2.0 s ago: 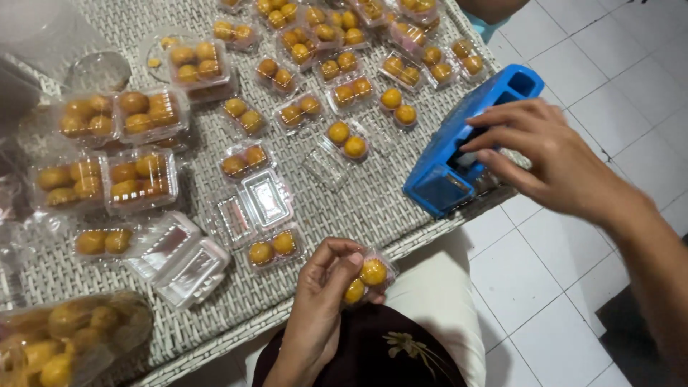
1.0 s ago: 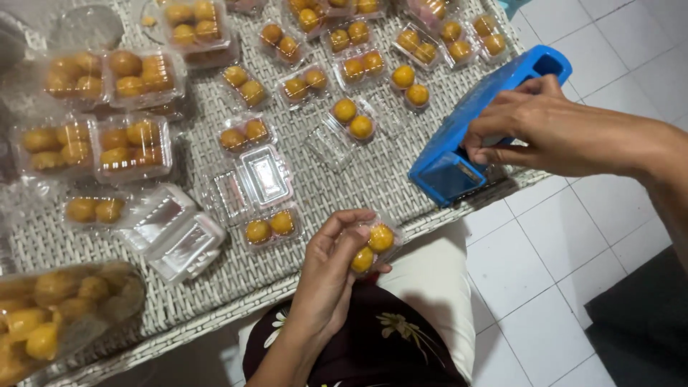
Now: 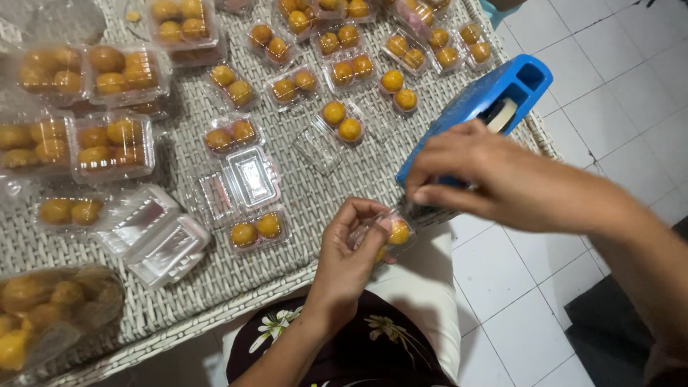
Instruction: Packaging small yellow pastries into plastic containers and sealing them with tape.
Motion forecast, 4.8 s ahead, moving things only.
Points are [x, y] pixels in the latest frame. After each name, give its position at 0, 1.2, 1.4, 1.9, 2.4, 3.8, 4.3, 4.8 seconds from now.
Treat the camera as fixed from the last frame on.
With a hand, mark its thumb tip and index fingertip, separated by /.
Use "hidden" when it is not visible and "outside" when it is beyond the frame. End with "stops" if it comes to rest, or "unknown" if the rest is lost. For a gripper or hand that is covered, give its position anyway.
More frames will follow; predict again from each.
small clear plastic container with two yellow pastries: [389, 236] [381, 235] [376, 231] [377, 231] [375, 232] [372, 242] [377, 243] [376, 238]
strip of clear tape: [406, 206] [391, 212] [388, 208] [384, 204] [390, 210] hidden hidden hidden
left hand: [389, 222]/[387, 215] [384, 219]/[378, 219] [382, 217]/[374, 216] [382, 212]/[373, 215] [388, 215]/[377, 218] [392, 230]/[390, 231] [400, 232]/[393, 228] [395, 230]/[389, 221]
right hand: [420, 204]/[412, 200] [380, 210]/[401, 213] [381, 205]/[400, 210] [378, 197]/[400, 207] [381, 202]/[403, 212] [393, 220]/[416, 220] [402, 219]/[424, 219] [403, 210]/[432, 210]

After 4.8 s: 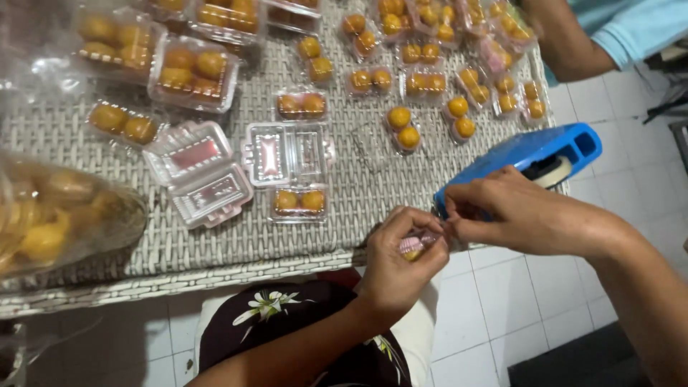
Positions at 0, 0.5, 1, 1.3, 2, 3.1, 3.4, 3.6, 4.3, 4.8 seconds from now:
small clear plastic container with two yellow pastries: [418, 246] [429, 246] [434, 240] [437, 238] [444, 236] [446, 232] [441, 229] [432, 233] [439, 238] [442, 238]
left hand: [438, 243]/[438, 234] [450, 241]/[447, 240] [445, 235]/[441, 235] [451, 235]/[446, 235] [451, 232]/[445, 233] [448, 230]/[444, 227] [439, 228]/[431, 226] [427, 221]/[416, 218] [434, 216]/[437, 206] [432, 214]/[434, 208]
right hand: [447, 228]/[477, 235] [452, 214]/[475, 240] [459, 210]/[482, 234] [463, 217]/[486, 234] [456, 208]/[473, 229] [454, 207]/[460, 220] [459, 200]/[464, 216] [460, 205]/[462, 220] [459, 211]/[461, 221] [470, 210]/[460, 217]

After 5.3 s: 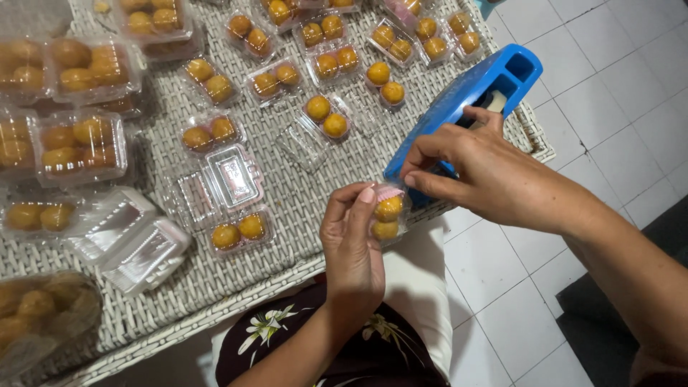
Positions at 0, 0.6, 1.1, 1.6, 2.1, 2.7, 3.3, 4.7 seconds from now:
small clear plastic container with two yellow pastries: [387, 216] [391, 216] [397, 225] [383, 228] [380, 226] [374, 245] [374, 251] [368, 247]
left hand: [366, 194]/[369, 192] [370, 198]/[377, 194] [377, 210]/[384, 206] [361, 208]/[363, 206] [355, 204]/[357, 206] [354, 231]/[358, 226] [356, 239]/[360, 232] [351, 234]/[356, 229]
right hand: [405, 181]/[407, 188] [414, 180]/[399, 167] [434, 183]/[444, 182] [435, 172]/[438, 183] [451, 169]/[441, 188] [406, 199]/[427, 206] [418, 185]/[406, 183] [451, 160]/[434, 183]

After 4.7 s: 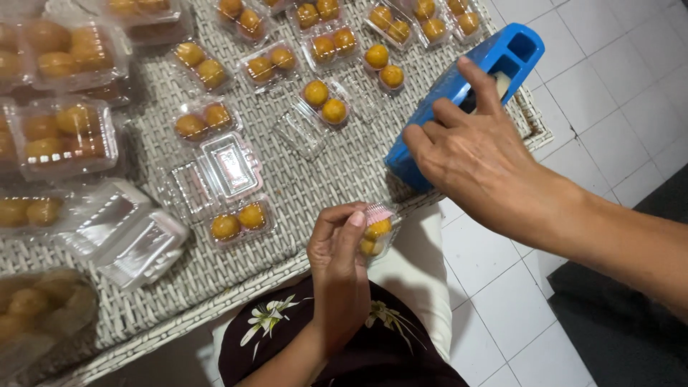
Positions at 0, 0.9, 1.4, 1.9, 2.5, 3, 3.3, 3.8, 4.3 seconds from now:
small clear plastic container with two yellow pastries: [375, 232] [350, 257] [299, 261] [299, 259] [304, 254] [304, 258] [306, 258] [309, 257] [312, 253]
left hand: [358, 219]/[363, 215] [367, 246]/[371, 244] [322, 245]/[324, 243] [323, 250]/[322, 239] [329, 250]/[323, 227] [328, 252]/[320, 231] [331, 255]/[308, 233] [324, 246]/[313, 238] [320, 248]/[311, 242]
right hand: [459, 141]/[442, 165] [418, 168]/[410, 131] [332, 230]/[319, 208] [334, 234]/[327, 237] [331, 224]/[346, 234] [316, 236]/[344, 234] [333, 239]/[353, 236] [322, 229]/[347, 229] [337, 220]/[343, 235]

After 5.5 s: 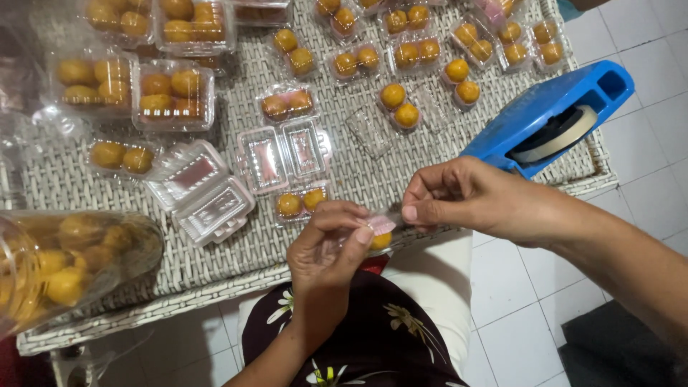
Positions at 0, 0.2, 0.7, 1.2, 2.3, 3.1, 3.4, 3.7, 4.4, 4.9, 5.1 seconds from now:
small clear plastic container with two yellow pastries: [370, 236] [368, 236] [371, 238] [362, 235] [342, 269] [362, 247] [386, 247] [406, 247] [439, 233] [436, 222] [444, 232]
strip of clear tape: [394, 214] [394, 215] [397, 215] [396, 216] [393, 155] [391, 201] [395, 219] [419, 225] hidden hidden hidden
left hand: [368, 237]/[366, 231] [361, 232]/[359, 229] [360, 235]/[352, 232] [350, 214]/[345, 217] [342, 247]/[338, 245] [360, 227]/[359, 223] [393, 237]/[383, 222] [423, 248]/[410, 228] [450, 230]/[439, 205] [453, 220]/[439, 195] [471, 239]/[459, 207]
right hand: [406, 216]/[407, 225] [405, 213]/[398, 220] [410, 207]/[399, 220] [405, 199]/[399, 213] [400, 156]/[401, 153] [405, 202]/[394, 191] [404, 221]/[403, 223] [427, 223]/[429, 225] [531, 163]/[514, 157] [551, 163]/[534, 168] [546, 164]/[528, 174]

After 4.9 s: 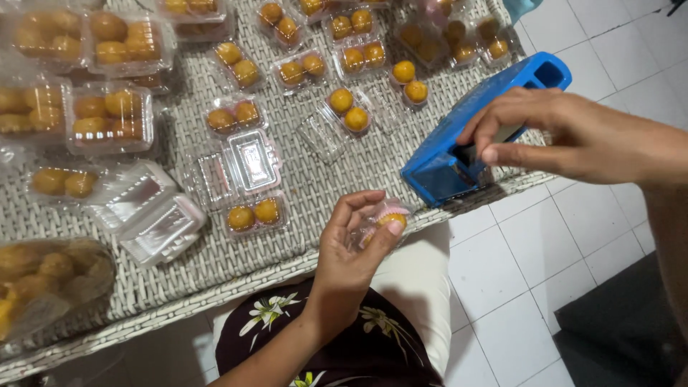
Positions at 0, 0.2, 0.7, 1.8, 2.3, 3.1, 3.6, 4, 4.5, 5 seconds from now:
small clear plastic container with two yellow pastries: [383, 227] [391, 236] [392, 245] [387, 242] [387, 239] [386, 236] [382, 228] stops
strip of clear tape: [474, 159] [468, 166] [420, 210] [412, 211] [411, 209] [410, 204] stops
left hand: [398, 223]/[386, 199] [416, 242]/[405, 210] [421, 248]/[407, 214] [415, 244]/[406, 214] [416, 242]/[406, 212] [418, 239]/[398, 211] [409, 219]/[401, 204] [407, 218]/[401, 208] [414, 214]/[406, 210] [404, 213]/[399, 214]
right hand: [489, 161]/[477, 166] [480, 163]/[468, 173] [422, 209]/[447, 231] [408, 212]/[439, 227] [404, 210]/[440, 225] [406, 209]/[439, 221] [406, 201]/[435, 217] [412, 198]/[443, 214] [411, 194]/[441, 215] [415, 187]/[430, 215]

